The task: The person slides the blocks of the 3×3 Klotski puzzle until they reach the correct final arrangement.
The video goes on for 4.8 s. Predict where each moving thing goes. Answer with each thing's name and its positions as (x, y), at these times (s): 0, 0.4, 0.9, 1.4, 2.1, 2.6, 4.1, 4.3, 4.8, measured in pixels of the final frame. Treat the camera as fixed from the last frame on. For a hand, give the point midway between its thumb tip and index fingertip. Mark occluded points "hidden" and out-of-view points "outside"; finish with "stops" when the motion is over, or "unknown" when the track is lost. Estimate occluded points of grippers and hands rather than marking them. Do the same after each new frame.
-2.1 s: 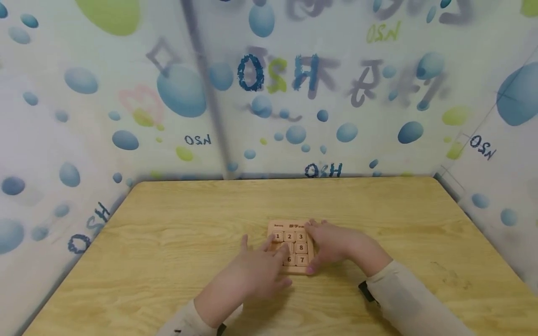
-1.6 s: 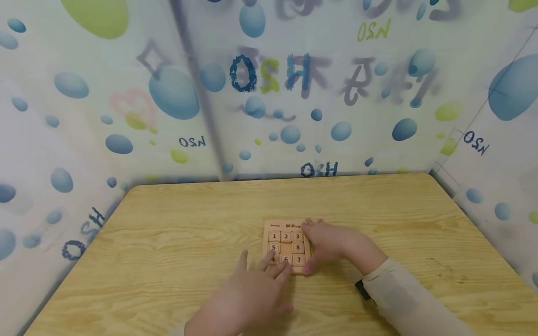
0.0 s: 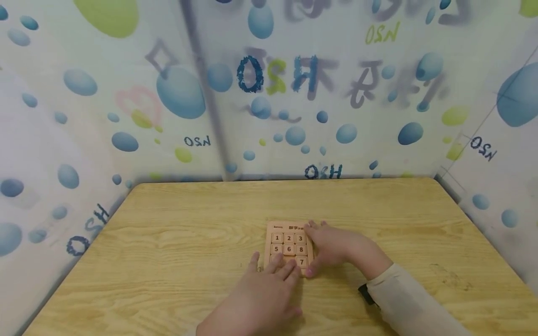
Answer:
wooden number 7 tile: (302, 262) (295, 263) (291, 263) (300, 264) (300, 264) (300, 264) (289, 262) (297, 263) (300, 263)
left hand: (299, 290) (304, 292) (294, 291) (275, 281) (284, 284) unknown

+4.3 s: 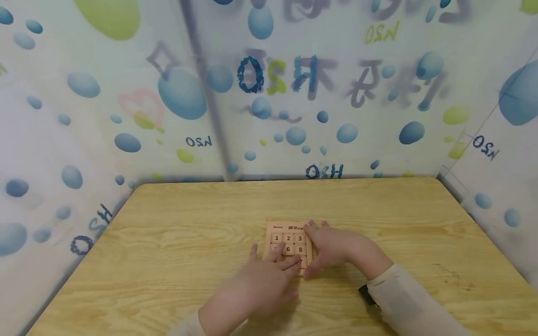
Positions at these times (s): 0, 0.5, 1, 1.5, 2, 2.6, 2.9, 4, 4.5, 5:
wooden number 5 tile: (276, 249) (276, 249) (276, 250) hidden hidden hidden hidden hidden (275, 265) (286, 264)
wooden number 6 tile: (288, 249) (288, 249) (288, 249) (288, 249) (276, 250) hidden hidden hidden (274, 251) (275, 252)
left hand: (295, 281) (274, 284) (286, 267) (287, 277) (289, 266) (295, 280) (303, 278) (290, 281) (276, 283) (279, 272)

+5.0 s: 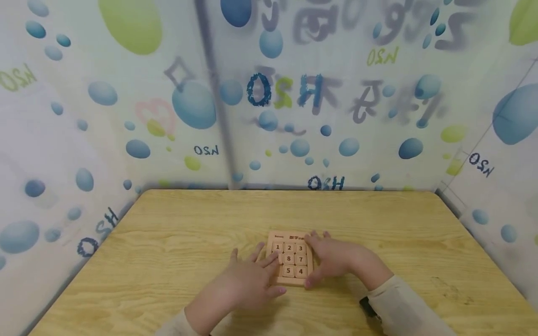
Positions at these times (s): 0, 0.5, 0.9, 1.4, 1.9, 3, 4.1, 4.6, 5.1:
wooden number 6 tile: (277, 259) hidden hidden hidden hidden hidden (283, 270) (291, 271) (291, 271)
wooden number 7 tile: (301, 259) (301, 259) (301, 259) (300, 259) (290, 259) stops
wooden number 8 tile: (288, 259) (289, 259) (278, 259) (278, 259) (278, 259) (278, 259) (278, 259) (278, 259) hidden
left hand: (282, 278) (293, 276) (287, 285) (306, 283) (305, 291) (306, 288) (277, 290) (282, 278) (287, 286)

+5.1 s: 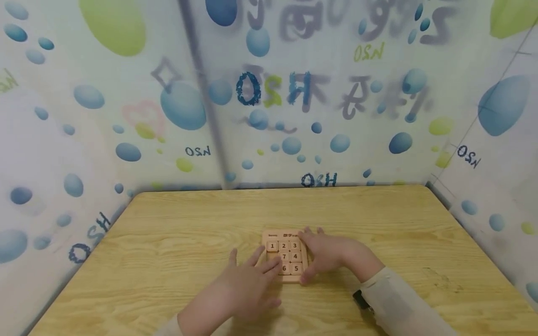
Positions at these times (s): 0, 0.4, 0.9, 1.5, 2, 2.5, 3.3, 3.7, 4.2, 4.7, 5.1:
wooden number 4 tile: (296, 257) (296, 257) (294, 256) (284, 257) (284, 257) (284, 257) (284, 257) (284, 257) (284, 257) (272, 257) (271, 258)
wooden number 5 tile: (297, 269) (297, 269) (297, 269) (297, 269) (296, 256) (296, 256) (296, 256) (296, 256) (296, 256) (296, 256) (283, 257)
wooden number 6 tile: (284, 269) (284, 269) (284, 269) (284, 269) (289, 269) (294, 269) stops
wooden number 7 tile: (284, 257) (273, 257) (273, 257) (273, 256) (273, 256) (273, 256) (273, 256) (272, 257) hidden hidden hidden
left hand: (281, 284) (279, 275) (297, 273) (297, 286) (288, 275) (288, 286) (279, 290) (274, 278) (280, 290) (281, 275) (291, 278)

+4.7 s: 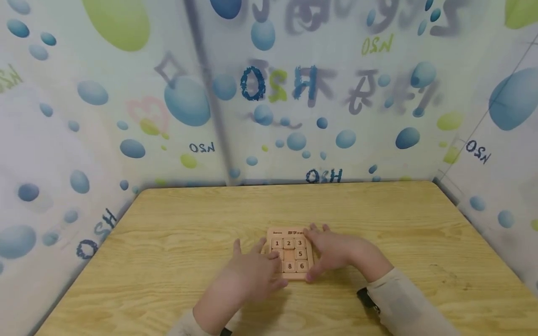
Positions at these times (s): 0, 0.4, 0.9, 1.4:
wooden number 5 tile: (301, 254) (288, 254) stops
wooden number 6 tile: (302, 266) (302, 266) (300, 255) (300, 254)
left hand: (287, 272) (296, 275) (305, 274) unknown

